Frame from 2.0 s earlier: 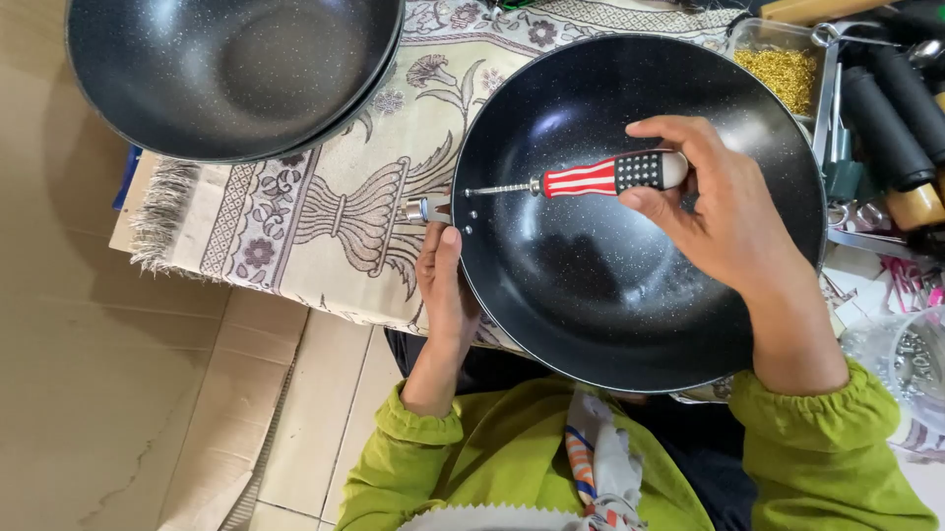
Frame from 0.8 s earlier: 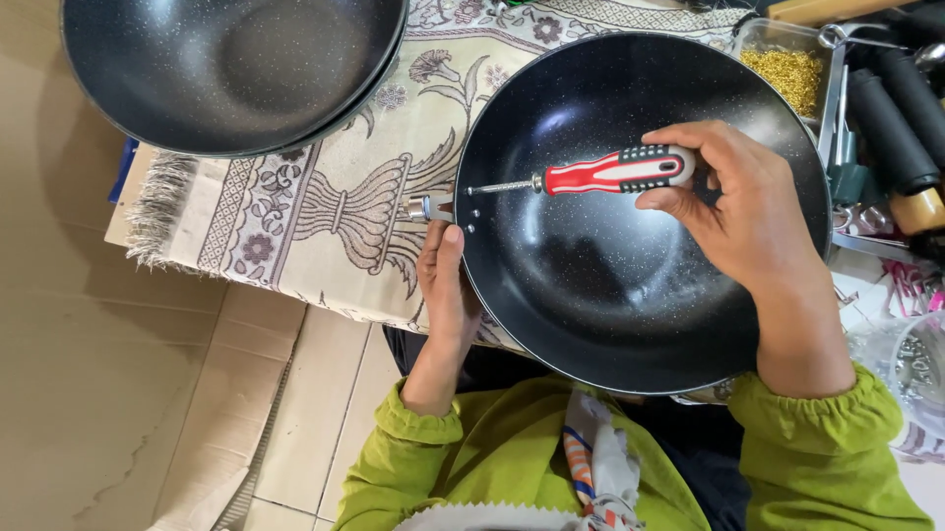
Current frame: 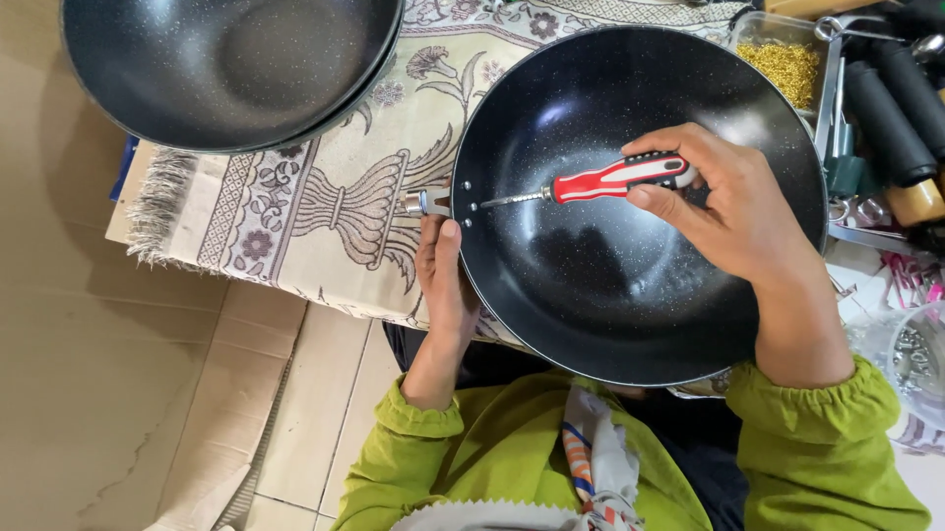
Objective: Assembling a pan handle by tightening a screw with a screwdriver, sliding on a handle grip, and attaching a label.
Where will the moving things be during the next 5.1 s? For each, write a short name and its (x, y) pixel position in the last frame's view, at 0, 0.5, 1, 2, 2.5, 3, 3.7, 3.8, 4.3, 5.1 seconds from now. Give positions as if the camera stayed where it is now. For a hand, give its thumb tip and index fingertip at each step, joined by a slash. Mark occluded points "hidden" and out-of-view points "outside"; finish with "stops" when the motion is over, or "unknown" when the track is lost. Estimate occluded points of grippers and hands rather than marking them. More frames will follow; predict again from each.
left hand: (451, 226)/(462, 218) (453, 218)/(442, 182) (463, 217)/(459, 206) (463, 216)/(454, 205) (462, 217)/(452, 201) (461, 217)/(457, 212) (462, 216)/(458, 214) (462, 217)/(457, 210) (458, 217)/(448, 200) (459, 218)/(453, 211)
right hand: (630, 194)/(626, 155) (626, 194)/(622, 155) (626, 196)/(624, 156) (637, 181)/(632, 155) (639, 186)/(648, 150) (642, 202)/(647, 158) (643, 187)/(648, 136) (639, 193)/(646, 130) (643, 193)/(646, 133) (646, 204)/(647, 161)

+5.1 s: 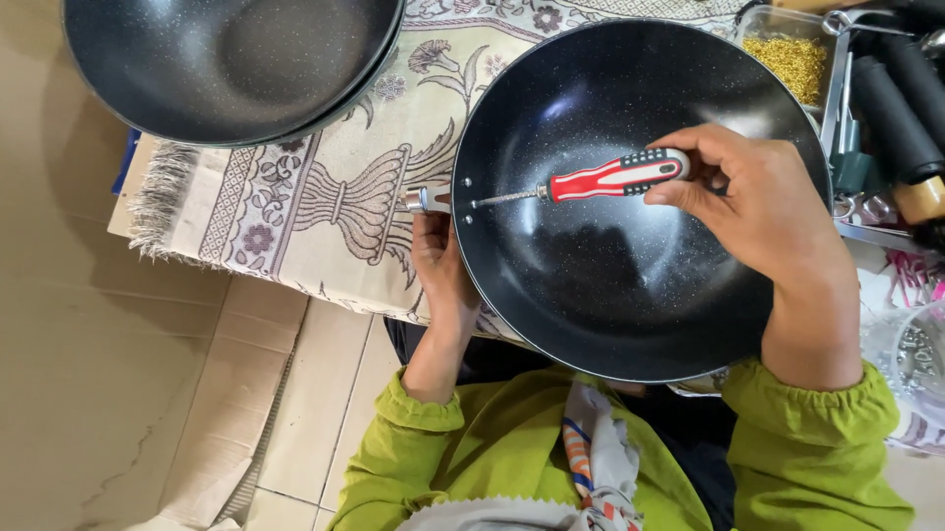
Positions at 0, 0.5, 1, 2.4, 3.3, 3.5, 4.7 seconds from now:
flag-pattern screwdriver: (583, 183) (582, 183) (582, 181) (581, 186) (622, 211) (633, 188) (632, 183)
black speckled wok with metal handle bracket: (641, 201) (641, 200) (641, 200) (633, 201) (657, 197) (662, 197) (669, 200)
left hand: (460, 214)/(455, 206) (459, 214)/(454, 206) (460, 214)/(454, 206) (469, 210)/(452, 193) (483, 210)/(482, 178) (478, 215)/(477, 183) (489, 215)/(477, 178)
right hand: (649, 200)/(651, 156) (644, 204)/(646, 151) (639, 205)/(642, 150) (639, 194)/(654, 162) (662, 259)/(675, 205) (679, 227)/(697, 167) (682, 214)/(692, 170)

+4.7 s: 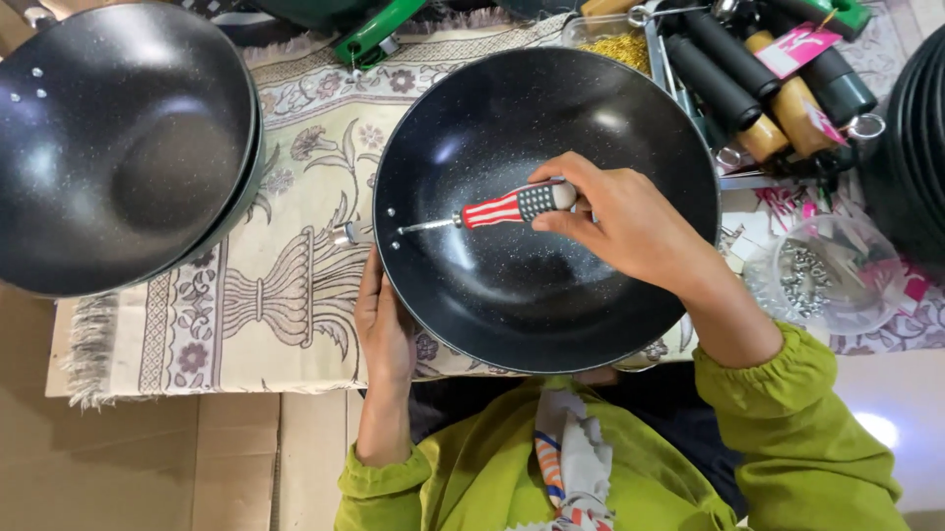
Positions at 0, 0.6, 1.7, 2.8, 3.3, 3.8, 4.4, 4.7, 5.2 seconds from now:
left hand: (388, 274)/(374, 242) (381, 273)/(373, 239) (386, 278)/(374, 245) (393, 278)/(373, 244) (394, 279)/(373, 245) (395, 279)/(374, 245) (388, 278)/(374, 245) (398, 282)/(375, 240) (397, 264)/(377, 221)
right hand: (539, 226)/(535, 186) (542, 224)/(531, 180) (528, 227)/(516, 190) (544, 225)/(530, 180) (547, 221)/(538, 177) (553, 222)/(543, 177) (544, 223)/(551, 198) (549, 238)/(545, 192) (541, 232)/(540, 186)

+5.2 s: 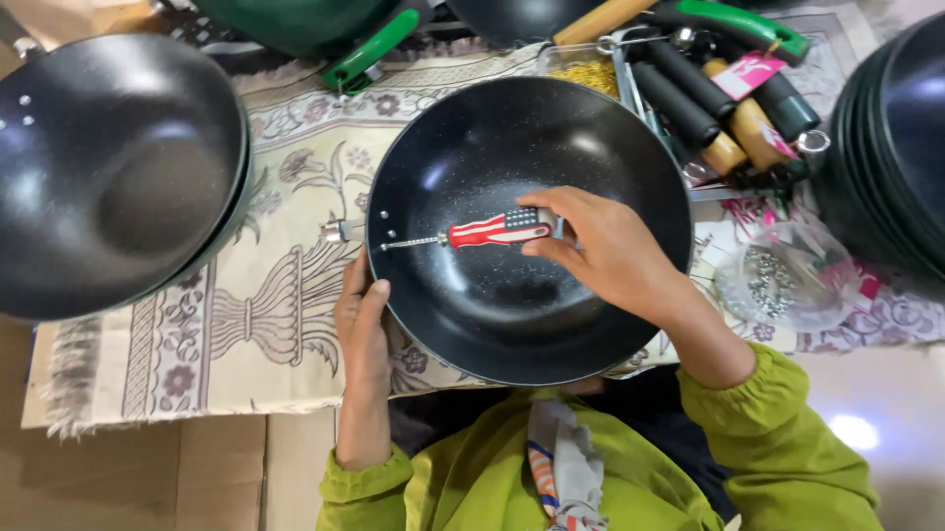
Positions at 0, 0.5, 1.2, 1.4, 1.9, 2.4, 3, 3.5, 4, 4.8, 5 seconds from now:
right hand: (525, 244)/(523, 202) (542, 231)/(545, 201) (541, 240)/(534, 193) (538, 237)/(539, 203) (541, 232)/(542, 197) (535, 235)/(535, 199) (539, 242)/(536, 205) (532, 240)/(531, 201) (533, 241)/(528, 199) (531, 235)/(539, 203) (529, 246)/(531, 200)

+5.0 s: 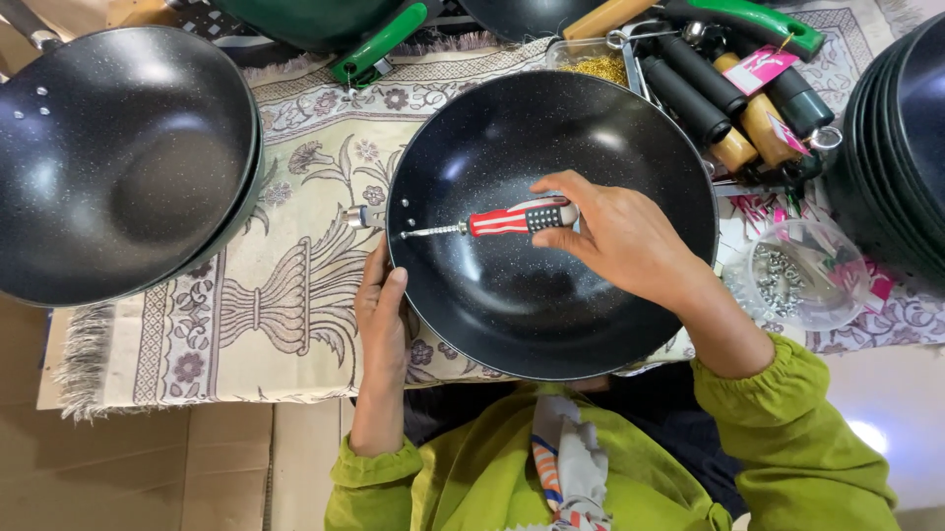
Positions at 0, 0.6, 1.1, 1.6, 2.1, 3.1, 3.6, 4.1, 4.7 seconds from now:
flag-pattern screwdriver: (492, 223) (494, 207) (493, 207) (490, 207) (489, 207) (494, 210) (504, 211) (524, 227) (763, 165)
left hand: (403, 267)/(386, 230) (400, 268)/(385, 230) (401, 268)/(386, 229) (401, 269)/(387, 231) (399, 270)/(387, 231) (403, 268)/(389, 228) (403, 268)/(390, 229) (401, 273)/(366, 233) (517, 336)/(511, 352)
right hand: (537, 237)/(540, 192) (539, 215)/(539, 184) (538, 211)/(538, 183) (536, 214)/(534, 183) (538, 218)/(541, 177) (532, 222)/(533, 172) (529, 228)/(531, 182) (541, 234)/(542, 206) (782, 217)/(785, 181)

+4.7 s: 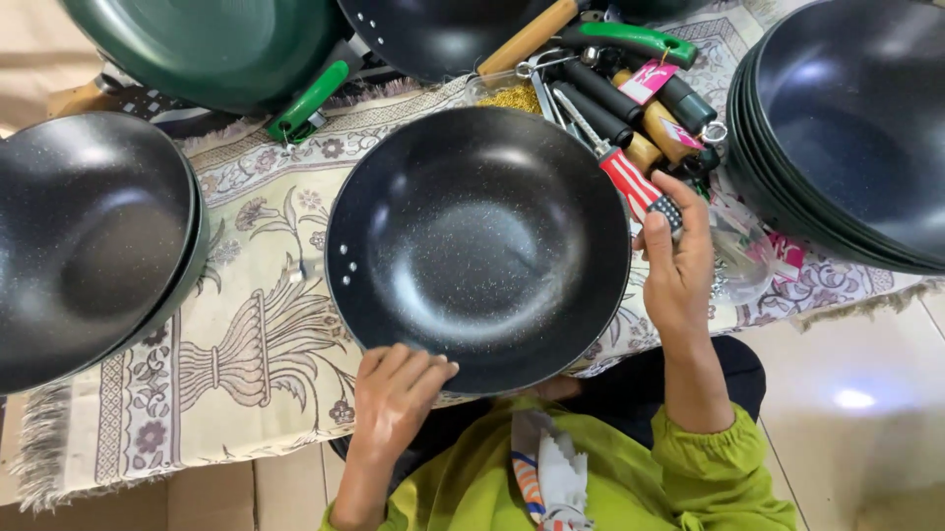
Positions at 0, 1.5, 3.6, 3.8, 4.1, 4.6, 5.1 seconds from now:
flag-pattern screwdriver: (620, 170) (521, 206) stops
black speckled wok with metal handle bracket: (478, 249) (242, 195) (285, 301) (337, 286) (369, 267) (371, 262) (374, 256)
left hand: (452, 355)/(448, 371) (313, 369)/(246, 367) unknown
right hand: (658, 211)/(658, 179) (534, 241)/(534, 209) (445, 424)/(434, 417) (433, 395)/(436, 397) (440, 372)/(445, 374) (480, 370)/(485, 337) (532, 331)/(545, 302)

